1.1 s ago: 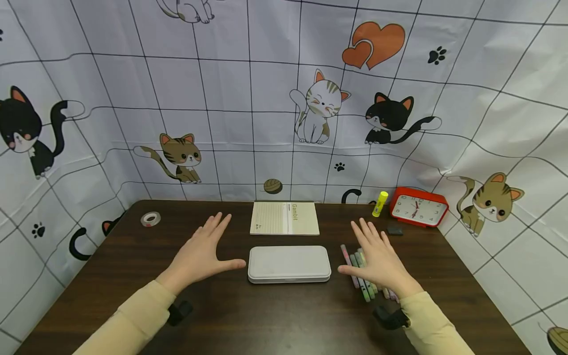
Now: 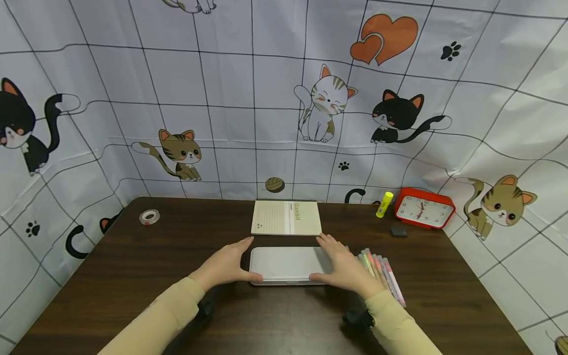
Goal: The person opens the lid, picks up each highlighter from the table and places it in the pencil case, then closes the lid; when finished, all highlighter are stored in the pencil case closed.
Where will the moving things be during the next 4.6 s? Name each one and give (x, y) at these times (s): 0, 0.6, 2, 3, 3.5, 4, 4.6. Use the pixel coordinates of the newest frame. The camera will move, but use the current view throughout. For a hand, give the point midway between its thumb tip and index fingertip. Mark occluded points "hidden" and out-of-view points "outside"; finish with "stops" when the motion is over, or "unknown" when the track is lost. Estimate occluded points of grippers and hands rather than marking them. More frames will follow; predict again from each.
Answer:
right hand: (310, 255) (292, 265) (287, 268) (290, 273) (288, 272) (290, 269) (293, 259)

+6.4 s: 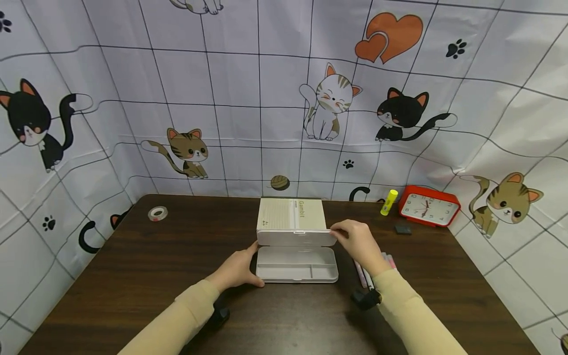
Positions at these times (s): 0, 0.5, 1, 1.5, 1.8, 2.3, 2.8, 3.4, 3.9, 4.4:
right hand: (327, 232) (326, 224) (325, 220) (324, 217) (323, 216) (325, 216) (326, 218) (341, 221) (368, 240) (390, 262)

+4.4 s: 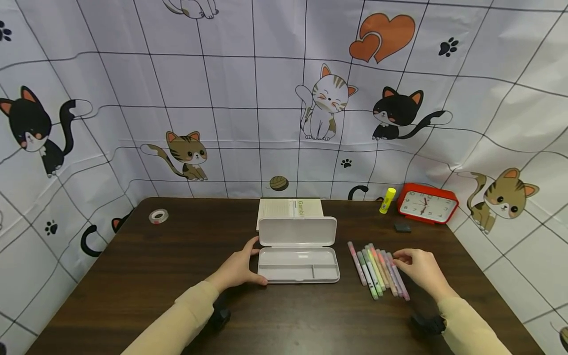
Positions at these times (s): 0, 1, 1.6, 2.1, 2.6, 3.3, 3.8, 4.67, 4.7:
pink highlighter: (399, 276) (408, 276) (404, 263) (381, 255) (355, 251) (320, 251) (307, 254) stops
right hand: (389, 260) (400, 271) (396, 262) (374, 254) (346, 250) (313, 250) (302, 250) (323, 247) (324, 247)

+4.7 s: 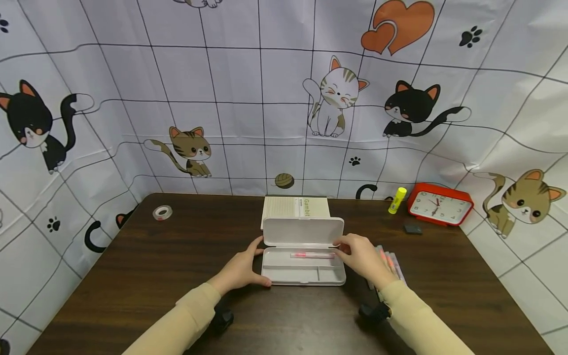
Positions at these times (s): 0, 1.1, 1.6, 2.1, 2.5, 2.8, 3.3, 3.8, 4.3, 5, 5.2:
lavender highlighter: (400, 275) (400, 275) (404, 278) (409, 279) (413, 277) (414, 275) (405, 266) (387, 260) (367, 258) (337, 258) (328, 257)
right hand: (330, 248) (387, 262) (397, 270) (401, 270) (406, 272) (407, 271) (396, 263) (380, 258) (359, 256) (331, 256) (323, 256)

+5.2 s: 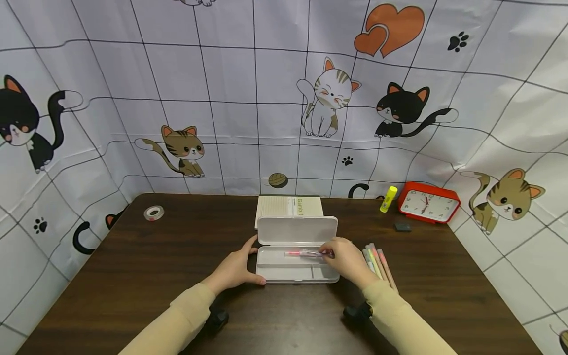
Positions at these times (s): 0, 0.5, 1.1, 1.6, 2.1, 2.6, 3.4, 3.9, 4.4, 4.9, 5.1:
lavender highlighter: (322, 255) (307, 255) (307, 260) stops
coral orange highlighter: (389, 272) (389, 272) (389, 272) (389, 272) (389, 272) (389, 272) (389, 272) (394, 273) (397, 273) (401, 269) (400, 266)
right hand: (317, 255) (303, 254) (308, 251) (329, 252) (350, 254) (372, 258) (384, 266) (389, 267) (394, 269) stops

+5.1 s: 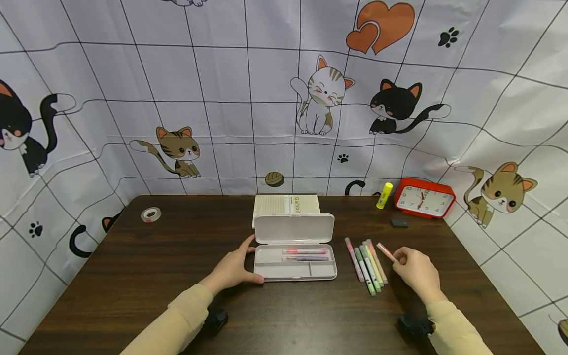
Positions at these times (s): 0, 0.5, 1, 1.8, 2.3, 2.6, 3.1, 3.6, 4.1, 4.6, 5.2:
coral orange highlighter: (397, 261) (376, 254) (351, 251) (318, 250) (307, 252) stops
right hand: (391, 262) (369, 253) (345, 251) (316, 252) (303, 252) (299, 252) (303, 247) (316, 246) (340, 246) (363, 249) (372, 258)

